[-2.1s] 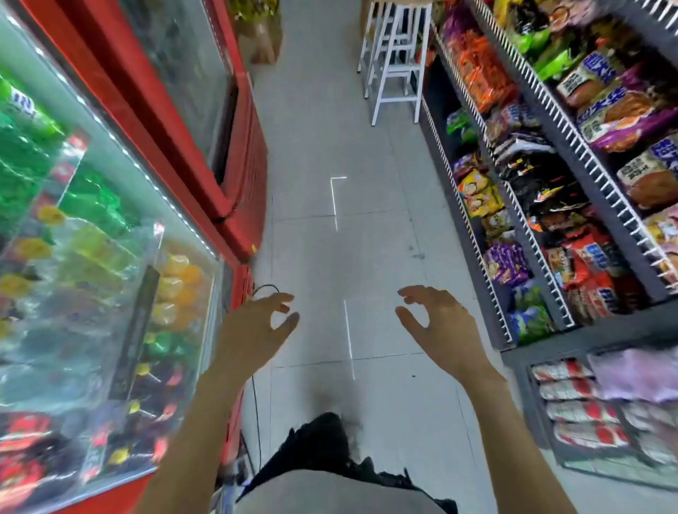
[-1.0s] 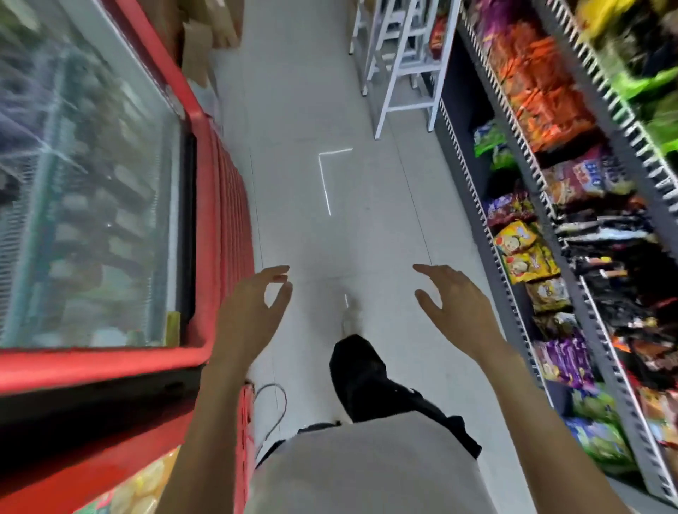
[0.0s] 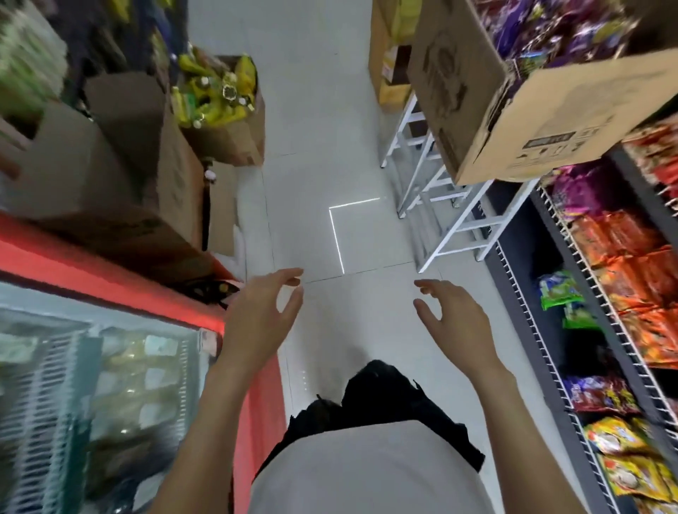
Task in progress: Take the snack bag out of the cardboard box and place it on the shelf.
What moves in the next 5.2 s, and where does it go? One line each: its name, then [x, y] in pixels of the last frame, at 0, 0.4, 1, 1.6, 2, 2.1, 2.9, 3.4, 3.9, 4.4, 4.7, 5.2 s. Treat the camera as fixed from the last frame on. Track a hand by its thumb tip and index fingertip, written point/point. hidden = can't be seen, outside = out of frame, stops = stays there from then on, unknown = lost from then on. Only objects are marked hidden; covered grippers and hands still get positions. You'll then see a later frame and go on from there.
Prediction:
red and purple snack bag: hidden hidden hidden outside outside outside [481, 2] [499, 15] [560, 1] [641, 84] [677, 184] outside
red and purple snack bag: hidden hidden hidden [533, 16] [533, 16] [533, 16] [519, 3] outside outside outside outside outside
left hand: [299, 288]/[300, 270] [324, 134]/[323, 126] outside outside outside outside outside outside outside outside outside outside
right hand: [418, 301]/[417, 284] [408, 158]/[407, 147] outside [523, 2]/[534, 2] [538, 4]/outside [525, 2]/outside [484, 14]/outside [504, 6]/[523, 7] outside [668, 65]/outside outside outside

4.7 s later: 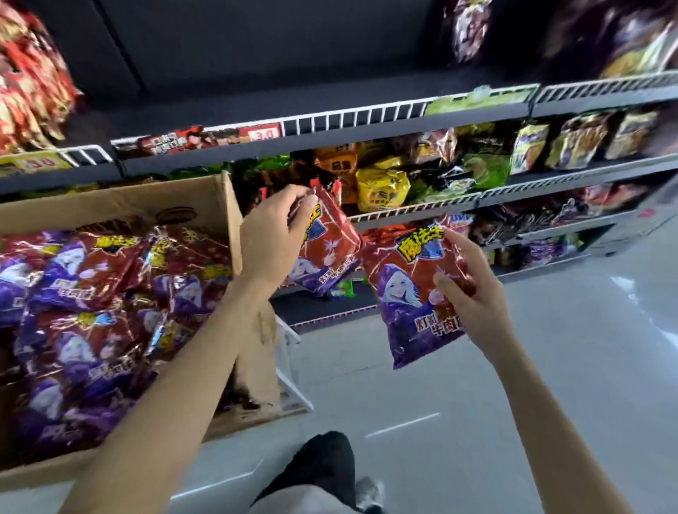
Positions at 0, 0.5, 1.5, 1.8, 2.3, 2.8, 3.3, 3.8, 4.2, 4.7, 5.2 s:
red and purple snack bag: [418, 291] [469, 201] [495, 55] [490, 80] [520, 88] [495, 106] stops
red and purple snack bag: [323, 244] [397, 200] [440, 33] [480, 45] [523, 69] [509, 71] [503, 72] stops
red and purple snack bag: [90, 270] [90, 270] [90, 270] [90, 270] [90, 270] [90, 270] [90, 270] [90, 270] [96, 263] [98, 250] [153, 115]
red and purple snack bag: hidden hidden hidden hidden hidden hidden hidden hidden [156, 264] [149, 262] [235, 116]
left hand: [310, 194]/[307, 195] [399, 137]/[394, 148] outside [528, 3]/outside [563, 34]/[560, 29] [547, 44]/[543, 39] [424, 122]/[409, 132] [148, 267]/[143, 262] [92, 268]/[43, 265] [101, 262]/[61, 255] [137, 130]/[90, 113]
right hand: [435, 274]/[442, 232] [489, 173]/[496, 142] [533, 35]/[546, 3] [520, 64]/[542, 30] [546, 77]/[544, 72] [577, 56]/[573, 66] [443, 124]/[428, 129] [227, 200]/[215, 205] [161, 260]/[135, 242] [155, 258]/[138, 252] [237, 87]/[242, 85]

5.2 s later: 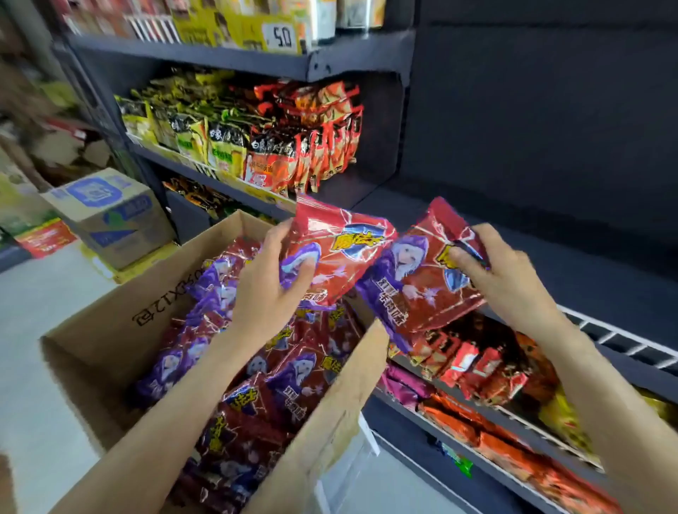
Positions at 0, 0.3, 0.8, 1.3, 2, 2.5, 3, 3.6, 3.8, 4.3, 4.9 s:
red and purple snack bag: [334, 252] [597, 255] outside outside outside stops
red and purple snack bag: [424, 276] outside outside outside outside stops
red and purple snack bag: hidden hidden hidden hidden hidden hidden [270, 343] [295, 351] [302, 323] [399, 255] outside
red and purple snack bag: hidden hidden hidden hidden hidden hidden [296, 308] [303, 315] [313, 281] [507, 252] outside
left hand: [316, 254]/[298, 221] [552, 257]/[553, 215] outside outside outside [386, 333]/[389, 328] [274, 341]/[270, 309] [285, 363]/[297, 331] [290, 337]/[295, 310] [387, 265]/[366, 231] outside
right hand: [449, 248]/[458, 246] outside outside outside outside [477, 319]/[464, 313] [306, 311]/[294, 285] [311, 319]/[302, 301] [324, 276]/[324, 261] [539, 260]/[548, 254] outside

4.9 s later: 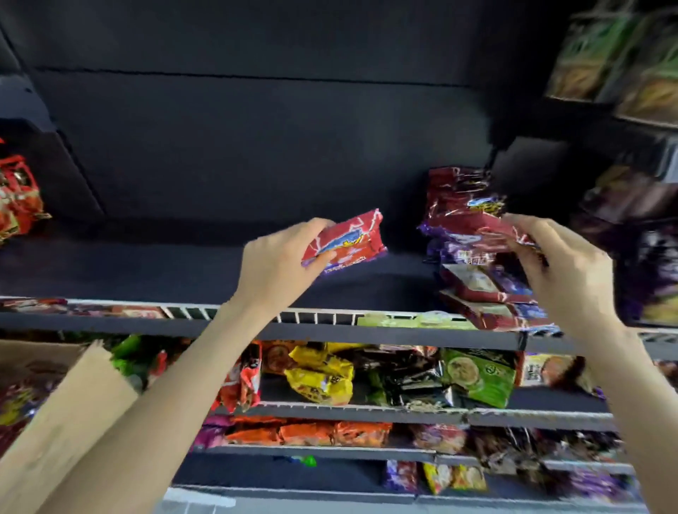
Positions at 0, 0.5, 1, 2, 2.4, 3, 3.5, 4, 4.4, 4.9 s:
red and purple snack bag: [344, 244] [512, 211] [526, 247] hidden hidden hidden hidden hidden hidden [484, 255]
red and purple snack bag: [477, 235] [491, 243] [501, 274] hidden hidden hidden hidden hidden hidden [515, 277]
red and purple snack bag: outside outside outside outside outside outside outside outside outside [278, 226]
red and purple snack bag: hidden hidden hidden hidden hidden outside outside outside [39, 299] [364, 256]
left hand: [334, 251]/[329, 222] [485, 225]/[484, 200] [503, 235]/[502, 232] [30, 428]/[45, 419] outside outside outside outside outside [264, 230]/[250, 211]
right hand: [519, 242]/[509, 217] [518, 297]/[499, 275] [522, 278]/[519, 261] [138, 364]/[136, 364] outside outside outside outside [79, 244]/[81, 246] [413, 225]/[416, 240]

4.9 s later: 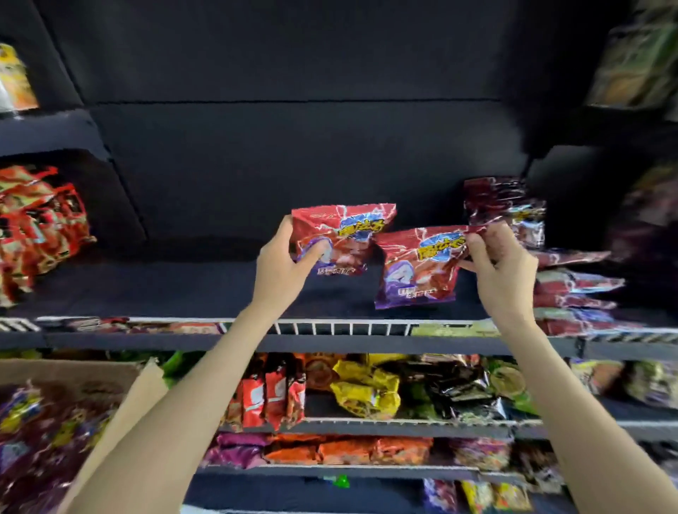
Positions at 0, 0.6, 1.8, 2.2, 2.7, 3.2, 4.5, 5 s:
red and purple snack bag: [341, 238] [465, 281] hidden hidden hidden hidden [442, 297] [442, 297]
red and purple snack bag: [422, 265] [466, 316] hidden hidden hidden hidden [459, 319] [459, 319]
red and purple snack bag: hidden hidden outside outside outside outside [423, 223] [452, 250]
red and purple snack bag: hidden hidden [33, 437] [33, 437] [52, 447] [38, 381] [447, 273] [448, 280]
left hand: [326, 243]/[311, 225] [438, 292]/[440, 278] outside outside outside outside [394, 227]/[393, 215] [441, 262]/[439, 258]
right hand: [476, 232]/[479, 247] [521, 323]/[524, 319] [40, 425]/[27, 428] [16, 416]/outside [38, 416]/[19, 424] [36, 365]/[50, 336] [460, 279]/[445, 264] [464, 276]/[452, 261]

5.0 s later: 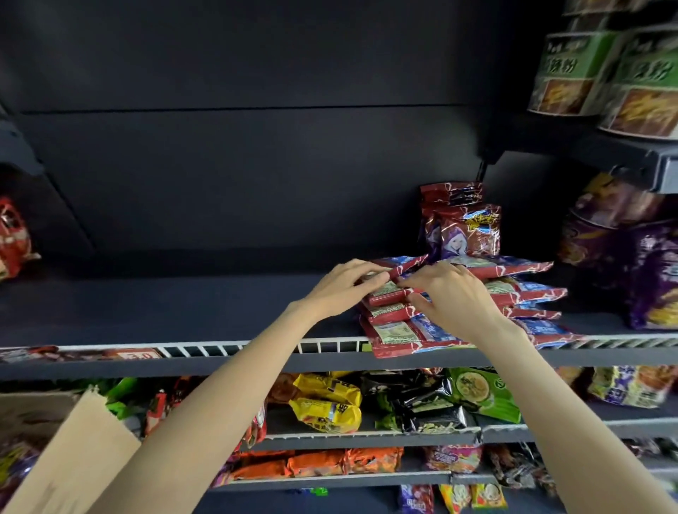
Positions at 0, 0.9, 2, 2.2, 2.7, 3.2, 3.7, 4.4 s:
red and purple snack bag: hidden hidden outside outside outside outside [144, 301] [341, 215]
red and purple snack bag: outside outside outside outside outside outside [282, 251] [387, 251]
left hand: [387, 276]/[388, 270] [124, 364]/[135, 367] outside outside outside outside [160, 326]/[134, 304] [325, 223]/[318, 210]
right hand: [408, 291]/[397, 275] [172, 368]/[166, 355] outside outside outside outside [298, 237]/[312, 222] [422, 243]/[388, 234]

